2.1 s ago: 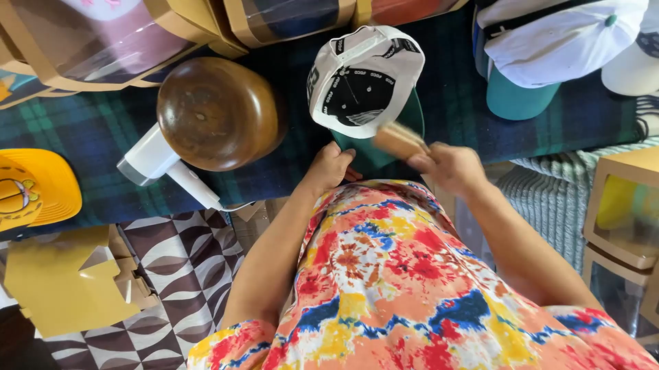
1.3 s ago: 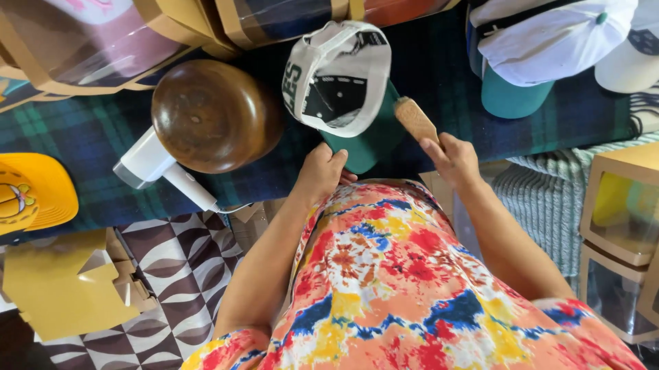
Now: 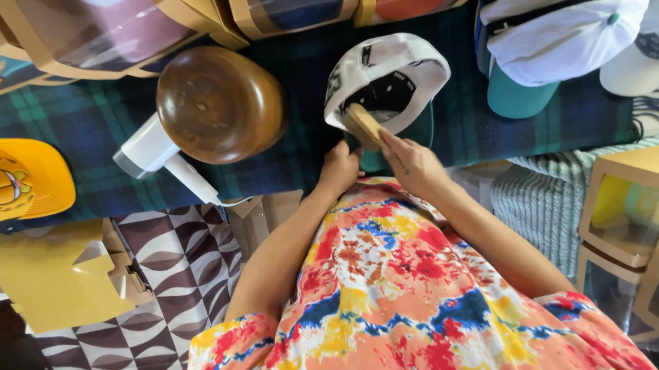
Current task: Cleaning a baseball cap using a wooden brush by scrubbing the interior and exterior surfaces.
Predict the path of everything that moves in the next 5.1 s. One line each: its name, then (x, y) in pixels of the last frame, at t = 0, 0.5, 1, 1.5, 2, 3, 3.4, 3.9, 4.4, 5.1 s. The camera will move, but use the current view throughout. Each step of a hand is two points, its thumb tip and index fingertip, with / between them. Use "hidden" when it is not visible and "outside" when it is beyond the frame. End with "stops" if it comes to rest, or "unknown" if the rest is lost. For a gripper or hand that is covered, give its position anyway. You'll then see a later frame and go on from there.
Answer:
white Eagles cap with green brim: (388, 92) (390, 98) (386, 104) (389, 94) (378, 102) (371, 112) (370, 107) (381, 96) (366, 102) (371, 104)
wooden brush: (366, 126) (382, 108) (406, 119) (369, 129) (397, 98) (408, 96) (364, 102) (414, 95) (401, 90) (370, 125)
left hand: (367, 150)/(361, 152) (362, 151)/(359, 153) (356, 152)/(350, 156) (355, 144)/(351, 144) (344, 146)/(334, 138) (330, 127)/(324, 114) (332, 138)/(327, 130) (349, 133)/(311, 104) (325, 132)/(310, 127) (337, 144)/(327, 138)
right hand: (381, 151)/(377, 132) (398, 142)/(394, 117) (420, 149)/(416, 125) (386, 159)/(380, 138) (409, 121)/(410, 108) (415, 115)/(421, 100) (386, 135)/(381, 116) (424, 115)/(430, 112) (408, 122)/(415, 118) (386, 149)/(400, 144)

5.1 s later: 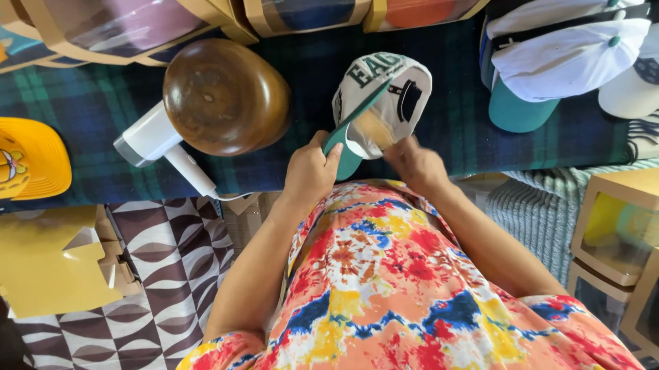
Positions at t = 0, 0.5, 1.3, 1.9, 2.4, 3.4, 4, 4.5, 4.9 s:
white Eagles cap with green brim: (377, 109) (375, 109) (371, 111) (376, 113) (373, 110) (406, 95) (385, 107) (400, 97) (396, 101)
wooden brush: (374, 129) (415, 119) (387, 116) (386, 119) (383, 130) (393, 135) (362, 161) (379, 147) (402, 105)
left hand: (341, 146)/(331, 139) (337, 142)/(323, 135) (334, 144)/(320, 136) (337, 144)/(327, 137) (333, 139)/(324, 133) (381, 89)/(374, 78) (378, 78)/(367, 72) (389, 75)/(392, 71) (387, 72)/(389, 66)
right hand: (388, 154)/(401, 150) (421, 149)/(435, 153) (403, 141)/(414, 135) (399, 146)/(410, 136) (400, 156)/(411, 160) (413, 157)/(432, 161) (386, 175)/(407, 177) (404, 165)/(413, 163) (408, 133)/(418, 138)

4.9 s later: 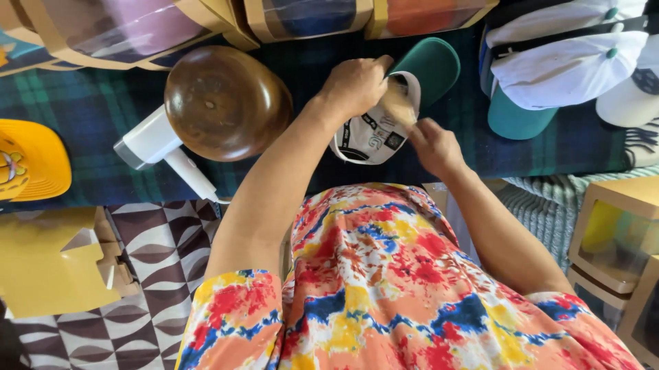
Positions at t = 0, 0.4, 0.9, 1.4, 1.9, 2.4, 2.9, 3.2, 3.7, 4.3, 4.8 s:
white Eagles cap with green brim: (393, 105) (396, 100) (395, 98) (403, 110) (405, 106) (404, 106) (401, 100) (402, 100) (407, 98) stops
wooden brush: (399, 108) (372, 156) (374, 137) (422, 112) (384, 142) (369, 158) (371, 157) (371, 159) (406, 138) (375, 156) (380, 130)
left hand: (385, 76)/(387, 70) (390, 73)/(389, 65) (386, 73)/(388, 63) (403, 81)/(405, 78) (401, 79)/(404, 75) (400, 76)/(405, 68) (393, 75)/(404, 57) (394, 74)/(402, 63) (399, 72)/(409, 59) (402, 73)/(416, 51) (399, 76)/(413, 54)
right hand: (406, 136)/(415, 141) (393, 170)/(401, 167) (391, 157)/(395, 157) (431, 137)/(439, 149) (404, 161)/(405, 159) (383, 167)/(391, 163) (395, 169)/(398, 167) (388, 171)/(391, 168) (419, 161)/(432, 167) (390, 168)/(402, 163) (397, 147)/(392, 137)

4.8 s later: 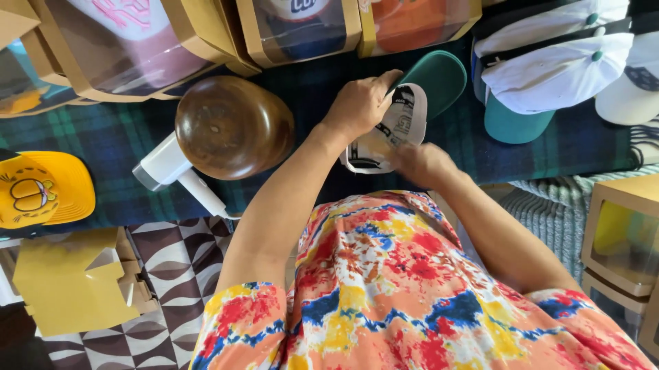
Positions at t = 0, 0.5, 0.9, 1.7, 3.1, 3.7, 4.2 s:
white Eagles cap with green brim: (402, 113) (397, 116) (400, 117) (390, 118) (377, 130) (364, 129) (377, 117)
wooden brush: (379, 145) (409, 115) (371, 170) (375, 160) (405, 125) (364, 150) (383, 117)
left hand: (391, 95)/(403, 74) (389, 94)/(398, 78) (393, 92)/(403, 74) (371, 98)/(377, 82) (352, 166)/(347, 164) (349, 185)/(340, 176) (340, 160)/(332, 153)
right hand: (397, 161)/(392, 152) (419, 144)/(432, 147) (381, 180)/(386, 173) (396, 171)/(402, 166) (418, 148)/(429, 148) (378, 172)/(387, 168) (397, 143)/(403, 144)

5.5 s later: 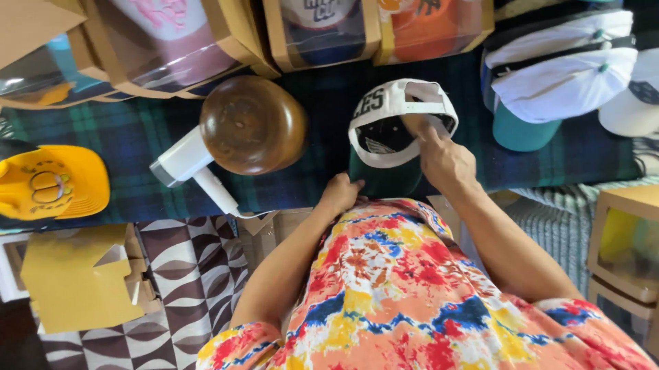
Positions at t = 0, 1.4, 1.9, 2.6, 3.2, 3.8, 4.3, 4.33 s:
white Eagles cap with green brim: (397, 134) (385, 133) (388, 135) (390, 139) (391, 143) (383, 139) stops
wooden brush: (417, 125) (405, 150) (375, 146) (413, 120) (410, 134) (384, 148) (407, 133) (388, 146)
left hand: (371, 184)/(364, 183) (362, 180)/(354, 188) (357, 180)/(347, 186) (352, 178)/(342, 171) (347, 173)/(338, 175) stops
right hand: (422, 139)/(424, 133) (429, 170)/(430, 155) (391, 168)/(404, 165) (420, 137)/(430, 136) (423, 156)/(430, 147) (402, 171)/(409, 168) (423, 168)/(424, 162) (415, 172)/(419, 167)

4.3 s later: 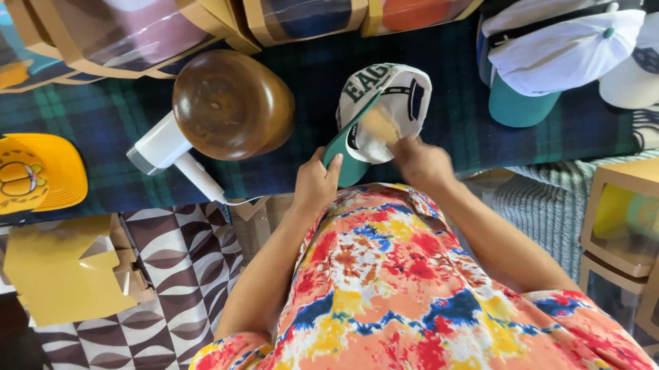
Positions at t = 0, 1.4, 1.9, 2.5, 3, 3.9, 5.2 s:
white Eagles cap with green brim: (378, 117) (379, 118) (374, 118) (375, 119) (380, 121) (389, 131) (386, 111)
wooden brush: (382, 128) (426, 114) (370, 133) (366, 146) (405, 118) (423, 130) (391, 119)
left hand: (340, 158)/(334, 158) (331, 154)/(327, 153) (336, 154)/(332, 155) (339, 153)/(331, 151) (343, 153)/(335, 149) (349, 125)/(342, 104) (374, 81)/(373, 77)
right hand: (410, 155)/(415, 151) (427, 140)/(435, 141) (383, 162)/(397, 158) (377, 166)/(392, 169) (409, 146)/(421, 146) (435, 154)/(453, 168) (406, 151)/(401, 141)

